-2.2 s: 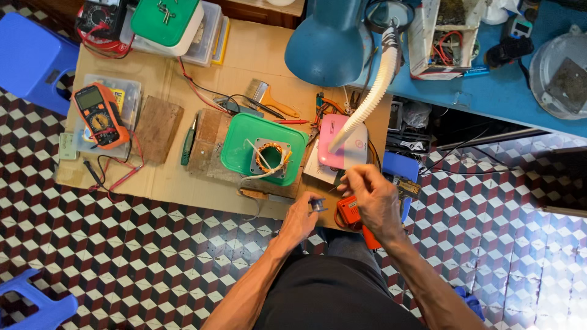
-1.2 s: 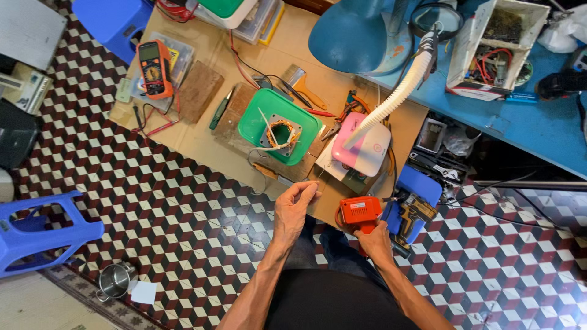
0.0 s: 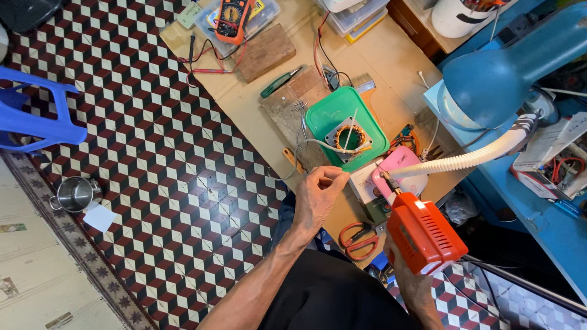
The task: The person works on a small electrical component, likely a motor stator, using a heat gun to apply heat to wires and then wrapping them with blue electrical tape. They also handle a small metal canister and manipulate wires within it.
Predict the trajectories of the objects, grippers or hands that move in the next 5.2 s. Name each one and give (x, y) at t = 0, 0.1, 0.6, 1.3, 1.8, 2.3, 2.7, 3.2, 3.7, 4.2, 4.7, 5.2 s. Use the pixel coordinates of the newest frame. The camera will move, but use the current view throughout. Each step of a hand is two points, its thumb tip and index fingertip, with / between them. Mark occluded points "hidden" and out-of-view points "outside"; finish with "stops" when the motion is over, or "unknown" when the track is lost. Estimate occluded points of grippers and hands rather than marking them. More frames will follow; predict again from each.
red soldering gun: (424, 233) (430, 231) (430, 227) (432, 225) (429, 223) (423, 217) (420, 216) (419, 212) stops
right hand: (391, 244)/(393, 247) (394, 237)/(395, 242) (394, 229)/(394, 243) (397, 231)/(396, 237) (394, 229)/(393, 234) (391, 222)/(389, 230) (390, 221)/(389, 235) (387, 217)/(386, 227) (386, 217)/(384, 224) (387, 218)/(385, 224) (388, 220)/(384, 225) (389, 219)/(386, 233)

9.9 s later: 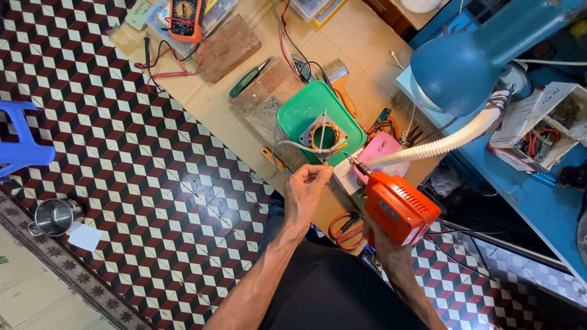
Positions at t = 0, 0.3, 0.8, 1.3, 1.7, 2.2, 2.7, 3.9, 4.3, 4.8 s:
red soldering gun: (401, 208) (402, 208) (406, 209) (402, 206) (404, 208) (405, 211) (401, 209) (399, 207) (401, 207) (411, 215)

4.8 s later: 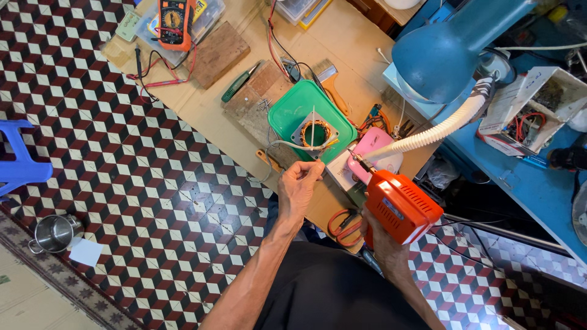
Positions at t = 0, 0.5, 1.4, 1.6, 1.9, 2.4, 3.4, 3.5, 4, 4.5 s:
red soldering gun: (403, 206) (396, 201) (397, 200) (402, 204) (421, 221) (471, 259) (531, 192) stops
left hand: (320, 165)/(320, 167) (321, 166)/(322, 168) (322, 166)/(322, 167) (321, 166)/(322, 167) (319, 169)/(319, 169) (336, 194)/(333, 193) (330, 195)/(329, 188) (327, 197)/(326, 190) (326, 171)/(312, 146) (295, 131)/(292, 114)
right hand: (366, 209)/(363, 213) (365, 209)/(361, 213) (363, 207)/(362, 209) (365, 209)/(364, 208) (381, 228)/(380, 233) (454, 260)/(477, 262) (521, 209)/(555, 216) (525, 228)/(552, 231) (373, 208)/(369, 197) (347, 149)/(347, 142)

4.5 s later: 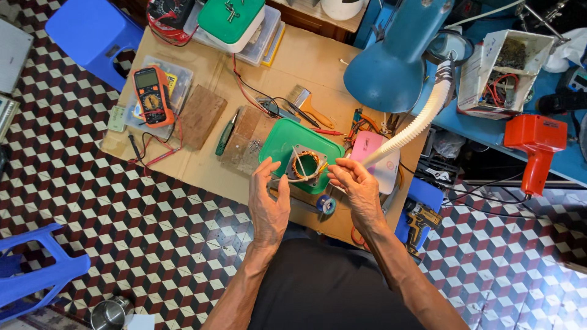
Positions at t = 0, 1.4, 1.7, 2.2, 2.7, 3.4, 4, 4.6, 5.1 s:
green plastic tray: (300, 156) (314, 158) stops
white open box of wires and flux: (503, 75) (522, 60) (524, 71) (525, 78) stops
small yellow insulating sleeve: hidden hidden hidden hidden hidden (464, 138) (397, 193) (381, 182) (390, 185)
left hand: (284, 177)/(276, 164) (447, 166)/(447, 145) (462, 123)/(452, 101) (445, 116)/(435, 111) (450, 120)/(436, 110) (461, 167)/(450, 153) (385, 192)/(389, 191) (380, 189)/(381, 183) (388, 191)/(386, 188)
right hand: (337, 169)/(336, 161) (459, 99)/(469, 83) (451, 95)/(457, 85) (435, 84)/(437, 79) (433, 97)/(432, 87) (476, 142)/(463, 150) (415, 195)/(404, 189) (395, 189)/(384, 187) (395, 192)/(385, 188)

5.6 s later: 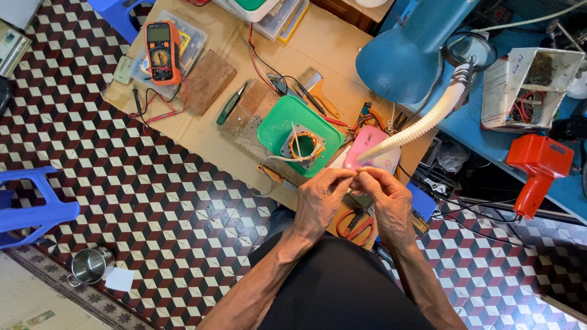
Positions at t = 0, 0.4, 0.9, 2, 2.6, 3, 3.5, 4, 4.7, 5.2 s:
motor stator with copper windings and leads: (303, 146) (303, 146) (303, 146) (303, 141) (306, 142) (306, 142) (305, 142) (308, 143) (305, 146) (297, 159)
small yellow insulating sleeve: (357, 171) (349, 176) (358, 176) (317, 147) (321, 152) (320, 152) (320, 151) (322, 149) (319, 149) hidden
left hand: (351, 180)/(351, 173) (348, 183)/(344, 158) (353, 183)/(351, 173) (305, 164)/(304, 156) (311, 159)/(309, 150) (310, 157)/(310, 151) (310, 156)/(309, 150) (313, 157)/(312, 152) (317, 158)/(313, 149) (255, 140)/(267, 152)
right hand: (366, 178)/(358, 172) (361, 177)/(353, 174) (365, 179)/(356, 176) (344, 150)/(340, 150) (340, 155)/(335, 153) (334, 153)/(331, 152) (331, 152)/(326, 150) (335, 147)/(327, 145) (327, 149)/(323, 146) (331, 160)/(328, 161)

